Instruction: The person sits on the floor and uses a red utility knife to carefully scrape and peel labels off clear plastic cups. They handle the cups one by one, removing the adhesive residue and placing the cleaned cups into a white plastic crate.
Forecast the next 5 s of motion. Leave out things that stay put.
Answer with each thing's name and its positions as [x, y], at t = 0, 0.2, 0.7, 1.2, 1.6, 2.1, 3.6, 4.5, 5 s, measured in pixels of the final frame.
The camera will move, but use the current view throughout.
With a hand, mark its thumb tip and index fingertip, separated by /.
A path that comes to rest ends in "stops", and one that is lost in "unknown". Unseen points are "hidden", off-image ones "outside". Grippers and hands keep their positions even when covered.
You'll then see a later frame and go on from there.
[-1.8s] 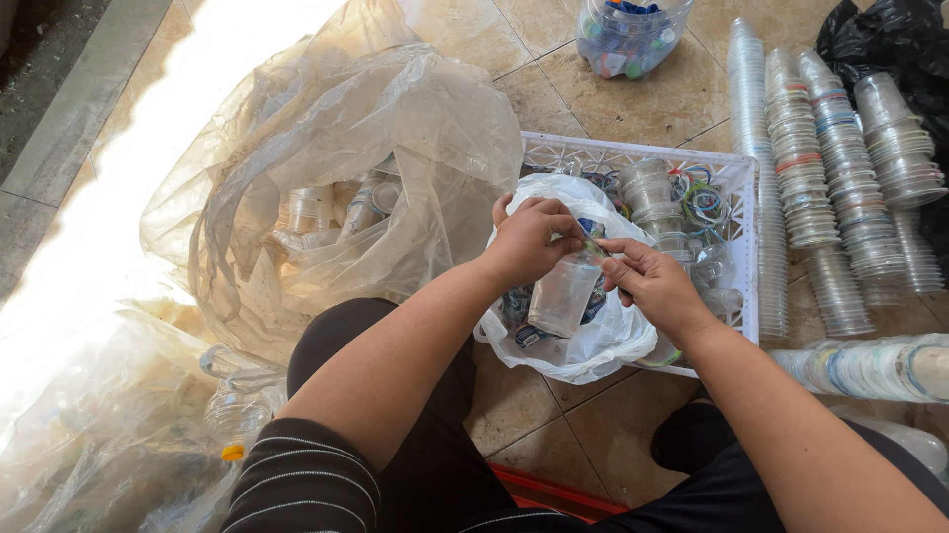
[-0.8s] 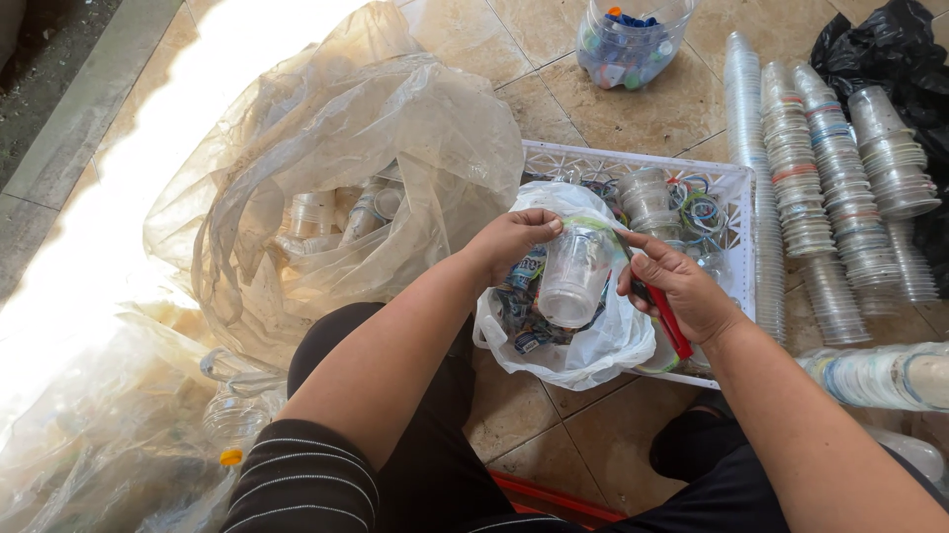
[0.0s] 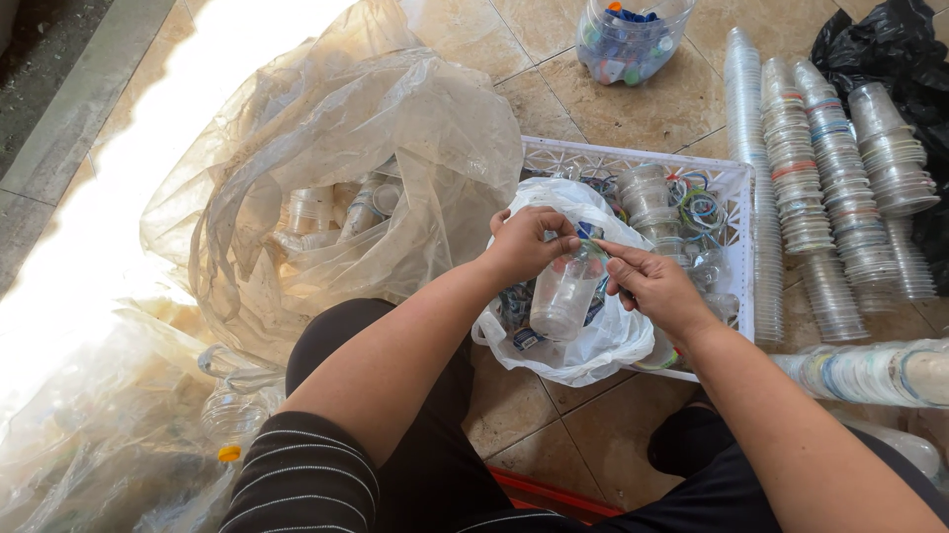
clear plastic cup: [565, 292] [570, 291] [570, 272] [569, 286] [564, 282] [568, 281] [569, 268] [563, 291] [558, 269]
red utility knife: [626, 269] [625, 274] [655, 306] [662, 301] [662, 305] [663, 305] [663, 305] [660, 314] [663, 327]
left hand: [579, 240]/[576, 242] [588, 250]/[585, 250] [560, 220]/[562, 227] [567, 235]/[566, 240] [563, 227]/[565, 234] [561, 226]/[564, 233] [558, 211]/[563, 216] [578, 236]/[577, 239] [557, 213]/[559, 220]
right hand: [613, 261]/[601, 242] [620, 256]/[614, 240] [633, 251]/[615, 224] [635, 253]/[617, 238] [634, 261]/[612, 244] [636, 260]/[615, 240] [641, 253]/[620, 226] [622, 265]/[603, 245] [619, 271]/[616, 254]

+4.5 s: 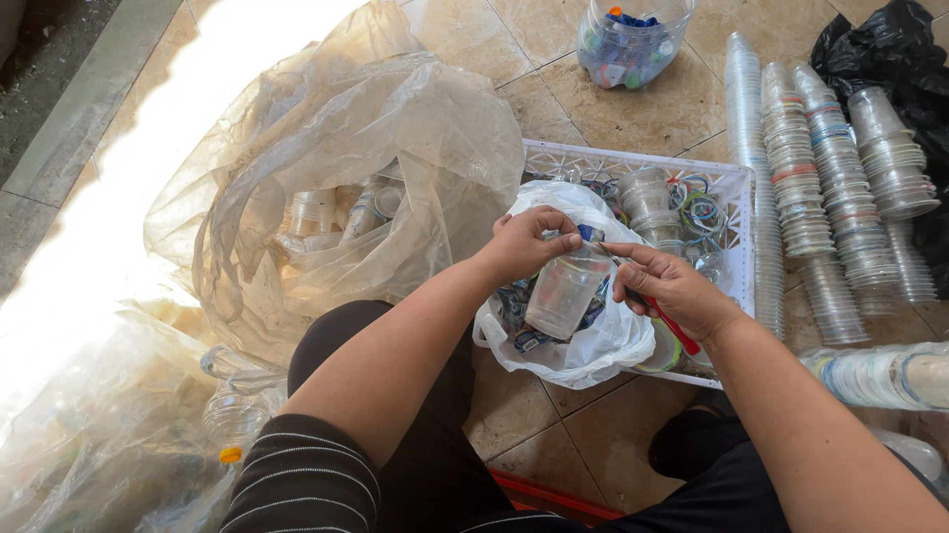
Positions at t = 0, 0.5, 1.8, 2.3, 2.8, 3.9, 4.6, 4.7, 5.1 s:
clear plastic cup: [565, 292] [560, 269] [566, 289] [565, 285] [572, 257] [570, 277] [584, 245] [593, 245] [608, 257]
red utility knife: [661, 314] [665, 328] [640, 301] [621, 275] [668, 308] [654, 288] [671, 322] [671, 313] [680, 309]
left hand: [580, 236]/[578, 239] [558, 213]/[561, 221] [575, 228]/[574, 235] [580, 230]/[578, 233] [581, 227]/[580, 228] [572, 221]/[574, 226] [590, 230]/[587, 229] [597, 249]/[596, 246] [606, 276]/[611, 284]
right hand: [623, 265]/[604, 245] [621, 271]/[617, 254] [611, 266]/[602, 235] [615, 257]/[603, 236] [652, 250]/[635, 249] [633, 256]/[617, 237] [637, 254]/[633, 279] [640, 255]/[635, 268] [639, 262]/[641, 262]

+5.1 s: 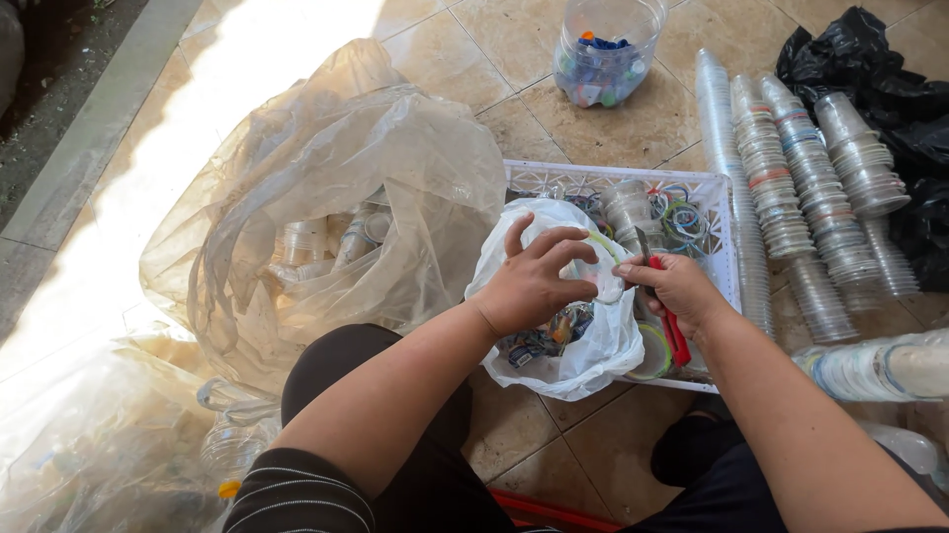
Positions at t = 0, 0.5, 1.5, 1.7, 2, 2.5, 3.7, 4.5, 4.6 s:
clear plastic cup: [592, 268] [583, 258] [560, 258] [560, 257] [559, 257] [560, 256] [556, 269] [561, 248] [560, 247]
red utility knife: [667, 314] [639, 316] [610, 285] [608, 287] [608, 284] [608, 283] [612, 279] [624, 325] [625, 321]
left hand: [590, 287]/[595, 294] [596, 302]/[575, 209] [578, 285]/[561, 211] [576, 283]/[561, 213] [576, 283]/[560, 215] [573, 279]/[556, 213] [569, 309]/[558, 229] [585, 298]/[562, 188] [581, 288]/[561, 189]
right hand: [624, 271]/[626, 271] [612, 266]/[616, 267] [588, 284]/[585, 256] [585, 286]/[582, 256] [589, 284]/[585, 255] [588, 285]/[581, 252] [596, 283]/[587, 253] [591, 281]/[586, 257] [586, 284]/[581, 256]

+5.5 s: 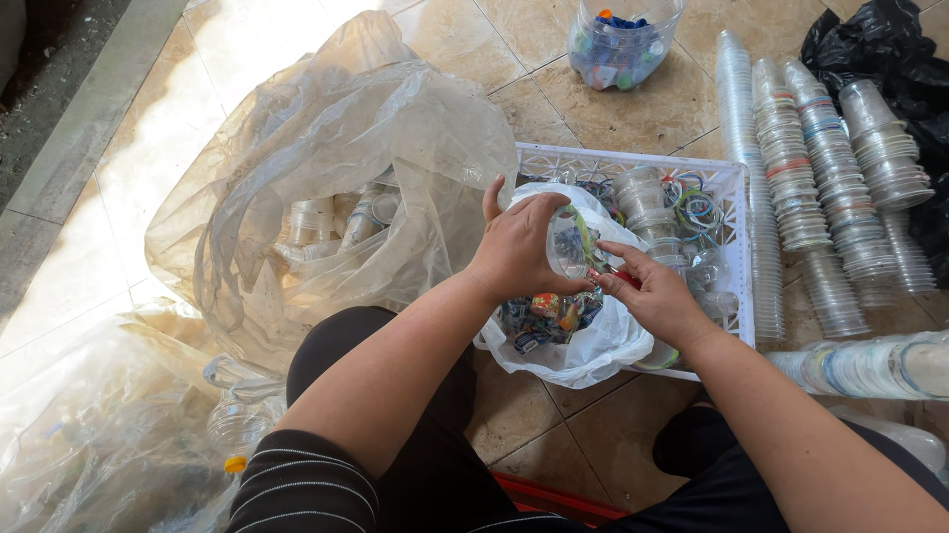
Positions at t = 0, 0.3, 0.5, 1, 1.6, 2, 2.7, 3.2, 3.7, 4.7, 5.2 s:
red utility knife: [624, 278] [626, 276] [627, 276] [626, 276] [621, 275] [629, 281] [626, 275] [629, 270] [638, 312] [614, 282] [610, 281]

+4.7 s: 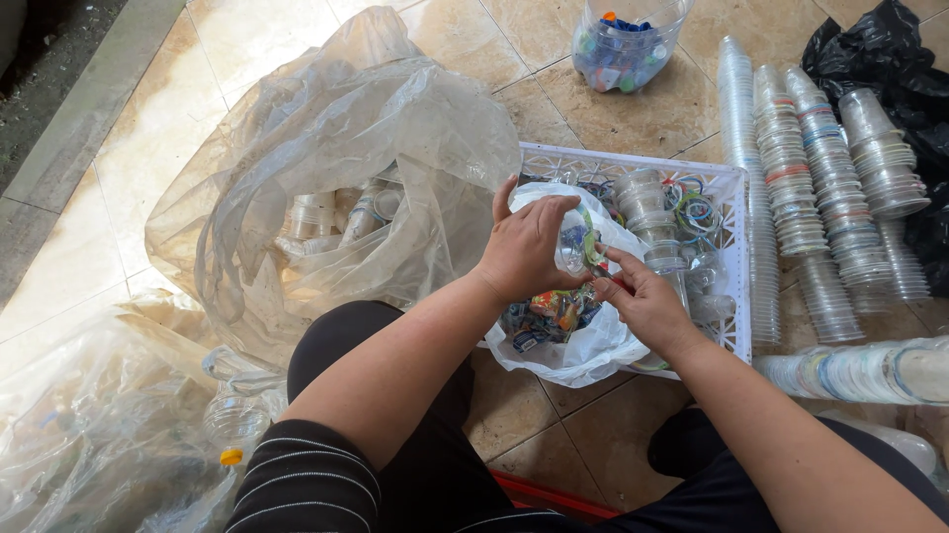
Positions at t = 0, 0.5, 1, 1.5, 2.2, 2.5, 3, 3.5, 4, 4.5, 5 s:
red utility knife: [618, 283] [615, 282] [636, 320] [617, 281] [621, 279] [622, 279] [640, 283] [625, 282] stops
left hand: [589, 270]/[573, 202] [584, 271]/[570, 204] [580, 273]/[570, 202] [582, 269]/[568, 200] [578, 277]/[565, 203] [580, 284]/[567, 211] [584, 299]/[576, 219] [582, 294]/[570, 215] [592, 287]/[572, 214] [587, 293]/[572, 217] [580, 288]/[568, 216]
right hand: [597, 282]/[600, 251] [596, 282]/[594, 252] [611, 267]/[598, 255] [595, 282]/[592, 245] [600, 280]/[597, 242] [601, 280]/[594, 247] [625, 264]/[615, 237] [608, 288]/[599, 251] [609, 282]/[602, 248] [608, 285]/[601, 249] [608, 279]/[597, 255]

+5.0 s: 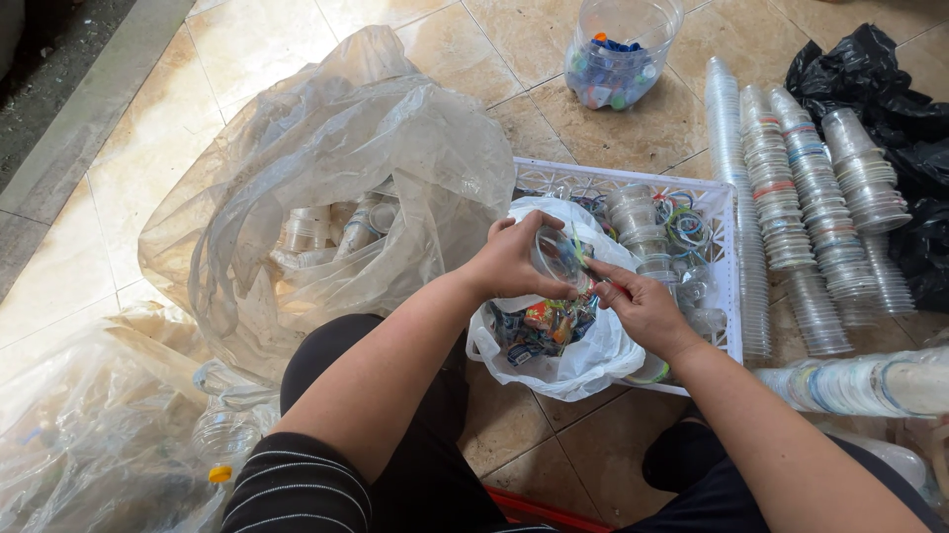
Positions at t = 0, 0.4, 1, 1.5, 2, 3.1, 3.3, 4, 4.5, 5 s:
clear plastic cup: [555, 262] [560, 248] [561, 249] [554, 247] [560, 258] [562, 250] [562, 252] [557, 256] [536, 270] [541, 276]
red utility knife: [611, 286] [611, 285] [609, 291] [631, 331] [597, 289] [638, 326] [632, 331] [631, 325] [633, 328] [644, 334]
left hand: [572, 295]/[558, 225] [576, 273]/[558, 199] [586, 288]/[549, 190] [568, 281]/[551, 206] [577, 289]/[557, 220] [581, 282]/[555, 213] [578, 285]/[554, 215] [574, 283]/[550, 220] [566, 272]/[547, 220] [573, 264]/[554, 221]
right hand: [598, 286]/[587, 263] [603, 284]/[597, 263] [598, 287]/[591, 264] [607, 285]/[590, 271] [594, 296]/[588, 263] [623, 272]/[608, 249] [603, 285]/[598, 252] [608, 282]/[595, 257] [614, 272]/[596, 255] [628, 264]/[616, 244]

